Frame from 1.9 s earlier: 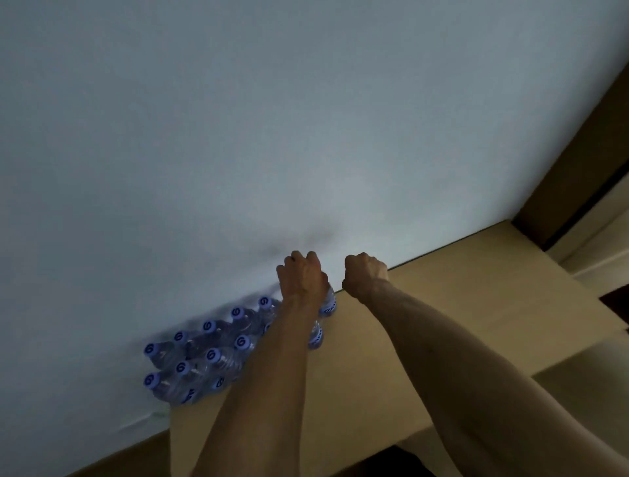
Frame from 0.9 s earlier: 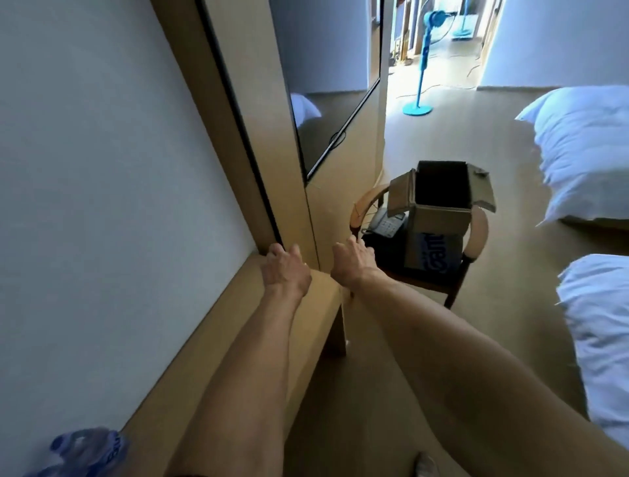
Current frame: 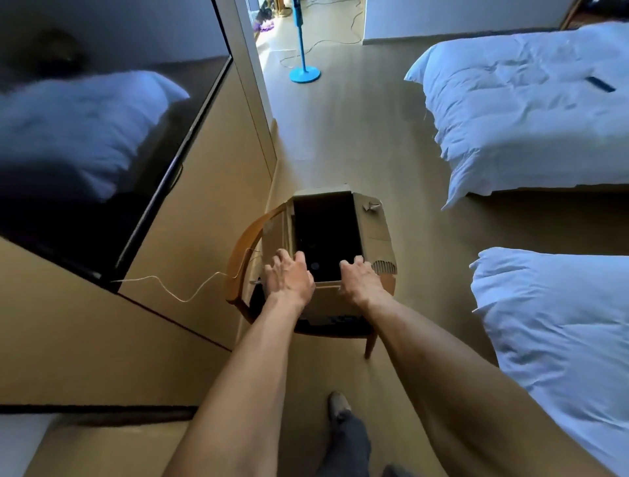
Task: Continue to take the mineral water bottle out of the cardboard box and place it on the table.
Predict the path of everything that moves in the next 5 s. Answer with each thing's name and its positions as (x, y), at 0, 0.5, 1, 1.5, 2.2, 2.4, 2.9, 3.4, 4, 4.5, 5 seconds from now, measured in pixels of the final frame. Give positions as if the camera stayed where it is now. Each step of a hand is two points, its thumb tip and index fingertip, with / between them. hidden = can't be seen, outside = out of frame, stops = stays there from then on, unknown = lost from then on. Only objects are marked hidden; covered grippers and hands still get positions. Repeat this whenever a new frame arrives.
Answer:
clear water bottle with blue cap: hidden hidden (328, 245) (328, 245) (328, 245) (328, 245) (328, 245) (327, 250) (326, 256) (320, 240) (224, 279)
left hand: (304, 272)/(296, 260) (291, 259)/(283, 245) (301, 256)/(282, 232) (302, 265)/(276, 246) (286, 264)/(265, 249) (293, 266)/(274, 251) (296, 262)/(280, 252) (294, 259)/(284, 252) (296, 260)/(284, 250) (286, 261)/(280, 257) (186, 327)/(174, 309)
right hand: (344, 281)/(343, 269) (318, 269)/(319, 257) (311, 271)/(311, 264) (319, 282)/(318, 275) (309, 271)/(303, 265) (309, 269)/(304, 268) (317, 276)/(315, 280) (322, 249)/(321, 239) (320, 264)/(319, 257) (314, 225)/(312, 228) (201, 244)/(189, 245)

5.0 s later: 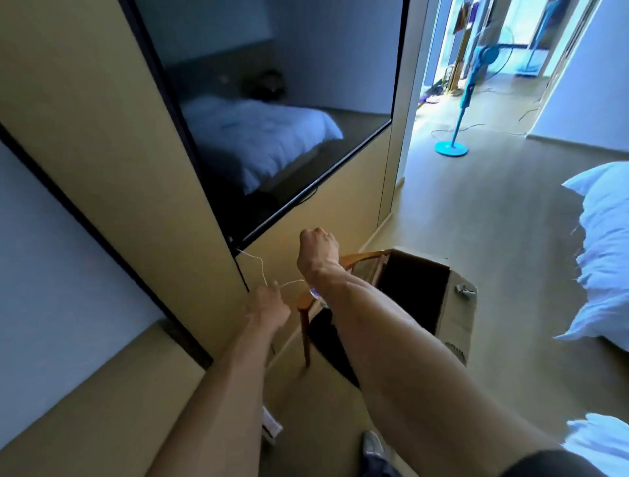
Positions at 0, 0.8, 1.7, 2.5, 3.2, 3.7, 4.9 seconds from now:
clear water bottle with blue cap: (316, 283) outside hidden hidden outside outside outside
left hand: (276, 302)/(273, 286) outside unknown
right hand: (313, 250)/(305, 247) outside unknown

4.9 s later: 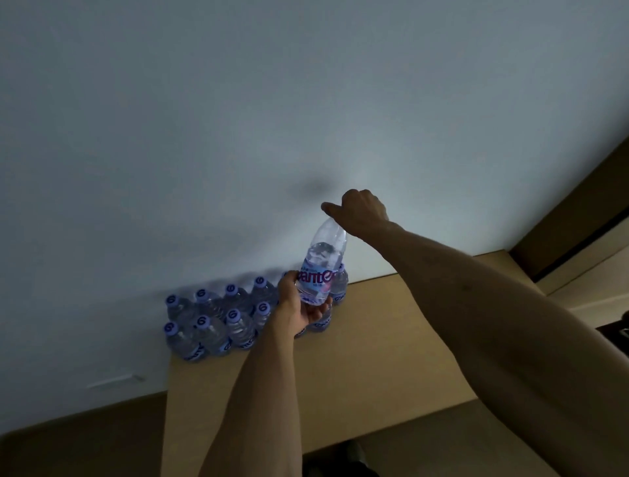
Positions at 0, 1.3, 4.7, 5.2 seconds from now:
clear water bottle with blue cap: (321, 262) (345, 297) (344, 304) (344, 304)
left hand: (302, 276)/(327, 289) (317, 315)/(316, 306) (199, 341)/(224, 341) (173, 344)/(203, 324)
right hand: (326, 204)/(348, 214) (339, 298)/(342, 283) (295, 329)/(284, 347) unknown

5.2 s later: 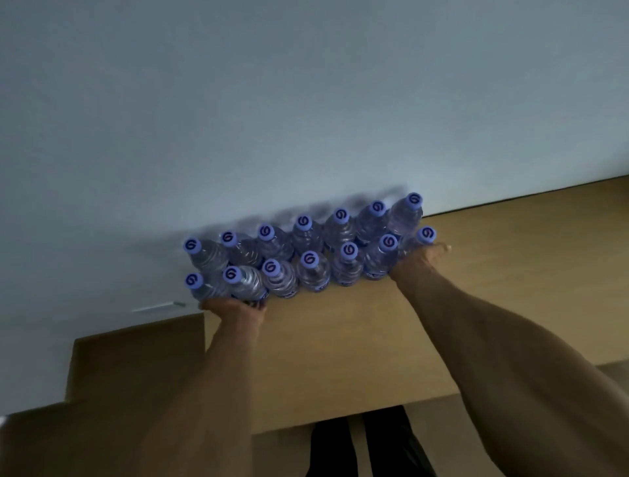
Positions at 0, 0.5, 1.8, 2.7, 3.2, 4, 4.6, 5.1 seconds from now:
left hand: (201, 298)/(235, 272) (294, 270)/(317, 259) outside outside outside outside outside outside

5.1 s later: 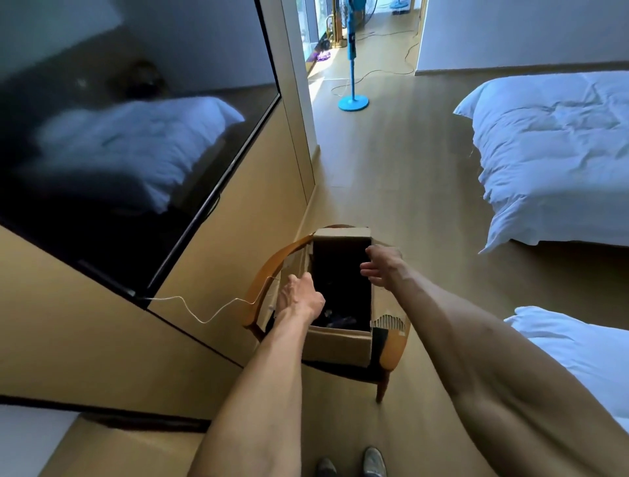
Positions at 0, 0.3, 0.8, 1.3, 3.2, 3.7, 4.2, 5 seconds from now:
clear water bottle with blue cap: (340, 321) (340, 321) (340, 321) (340, 321) hidden hidden (335, 301) (289, 216)
left hand: (313, 292)/(308, 283) (326, 274)/(322, 263) (335, 250)/(332, 240) (312, 243)/(311, 240) unknown
right hand: (368, 250)/(364, 257) (376, 240)/(373, 247) (380, 234)/(374, 240) (353, 230)/(351, 234) unknown

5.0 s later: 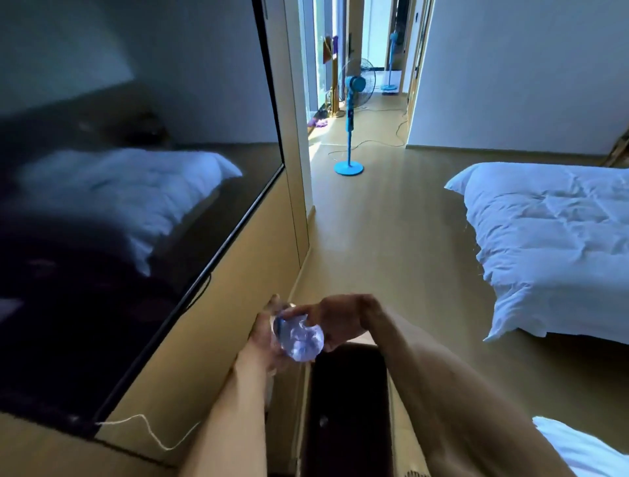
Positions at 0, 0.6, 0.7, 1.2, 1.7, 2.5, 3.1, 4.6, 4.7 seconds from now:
clear water bottle with blue cap: (298, 334) (277, 422) (268, 440) (216, 465) outside outside hidden hidden hidden
left hand: (275, 301)/(290, 309) (281, 384)/(265, 381) (274, 398)/(264, 397) (193, 467)/(257, 459) outside/(232, 465) outside unknown
right hand: (304, 327)/(282, 321) (237, 351)/(244, 360) (221, 374)/(227, 380) (178, 380)/(174, 393) (139, 388)/(154, 431) (138, 410)/(129, 435) unknown

